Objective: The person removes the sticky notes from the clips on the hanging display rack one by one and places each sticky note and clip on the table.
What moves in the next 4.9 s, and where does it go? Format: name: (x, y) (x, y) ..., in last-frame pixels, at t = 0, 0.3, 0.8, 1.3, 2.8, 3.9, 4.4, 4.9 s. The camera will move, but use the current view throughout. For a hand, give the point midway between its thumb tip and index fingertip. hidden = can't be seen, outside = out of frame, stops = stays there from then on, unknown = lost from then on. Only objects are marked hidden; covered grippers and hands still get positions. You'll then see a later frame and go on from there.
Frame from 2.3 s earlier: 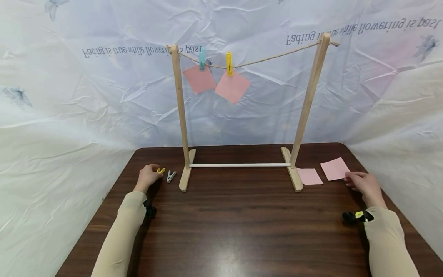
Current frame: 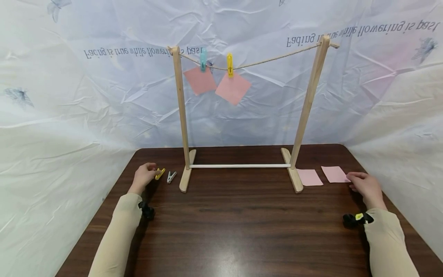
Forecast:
left hand: (157, 168) (157, 161) (167, 150) (176, 141) (199, 98) (234, 49) (235, 50) (232, 57)
right hand: (354, 176) (348, 167) (332, 149) (319, 138) (276, 107) (243, 99) (238, 104) (238, 104)

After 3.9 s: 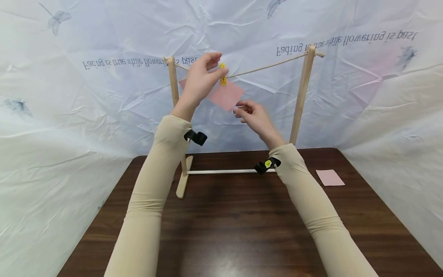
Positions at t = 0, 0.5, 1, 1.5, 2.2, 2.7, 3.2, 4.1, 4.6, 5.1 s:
yellow clothespin: (224, 75) (223, 76) (222, 75) (222, 75) (222, 67) (222, 61) (220, 62) (206, 64) (191, 68) (166, 77)
pink sticky note: (226, 95) (225, 98) (225, 98) (226, 98) (225, 97) (226, 98) (227, 101) (238, 102) (250, 104) (271, 106)
left hand: (226, 59) (227, 59) (225, 66) (225, 66) (224, 56) (222, 49) (221, 50) (207, 53) (191, 57) (163, 67)
right hand: (236, 106) (232, 110) (232, 110) (232, 110) (232, 110) (232, 111) (234, 114) (247, 113) (261, 114) (282, 116)

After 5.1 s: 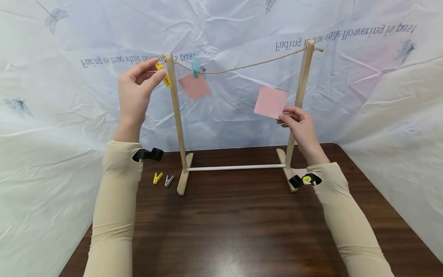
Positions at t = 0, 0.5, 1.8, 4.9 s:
yellow clothespin: (164, 75) (149, 102) (159, 168) (166, 196)
pink sticky note: (271, 102) (296, 111) (328, 143) hidden
left hand: (161, 64) (148, 93) (160, 161) (168, 193)
right hand: (282, 112) (309, 121) (355, 156) unknown

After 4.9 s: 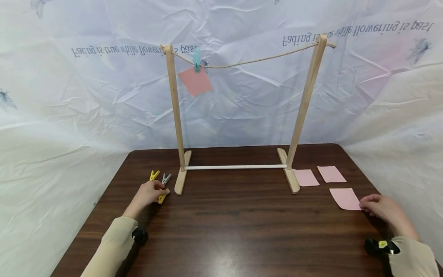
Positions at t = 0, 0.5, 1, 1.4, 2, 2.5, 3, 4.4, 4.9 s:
left hand: (166, 192) (166, 192) (164, 189) (162, 178) (172, 153) (181, 123) (188, 90) (199, 43) (197, 47)

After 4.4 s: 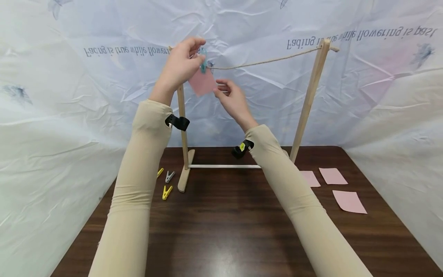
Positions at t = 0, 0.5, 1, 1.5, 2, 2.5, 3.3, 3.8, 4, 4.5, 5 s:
light blue clothespin: (203, 62) (203, 62) (202, 63) (203, 63) (205, 63) (205, 60) (197, 44) (193, 41) (186, 43) (162, 64) (146, 83)
pink sticky note: (203, 82) (202, 84) (201, 86) (199, 86) (198, 87) (199, 90) (202, 96) (205, 98) (208, 98) (229, 98) (256, 106)
left hand: (205, 45) (204, 49) (205, 51) (205, 50) (207, 49) (206, 47) (196, 29) (192, 27) (186, 31) (161, 49) (141, 70)
right hand: (214, 83) (212, 85) (213, 84) (211, 85) (211, 85) (212, 89) (213, 94) (217, 96) (221, 97) (239, 101) (270, 106)

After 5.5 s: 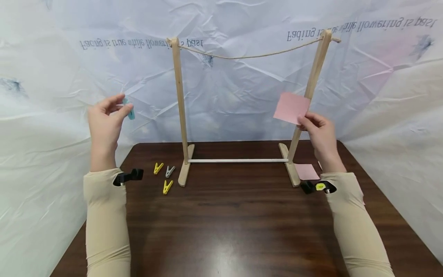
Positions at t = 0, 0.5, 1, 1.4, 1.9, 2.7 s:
light blue clothespin: (129, 109) (128, 144) (140, 166) (145, 177) (148, 185) hidden
pink sticky note: (291, 109) (319, 124) (320, 149) (319, 163) (317, 175) hidden
left hand: (127, 99) (125, 137) (139, 160) (145, 172) (148, 181) unknown
right hand: (301, 115) (332, 130) (335, 152) (333, 165) (332, 177) unknown

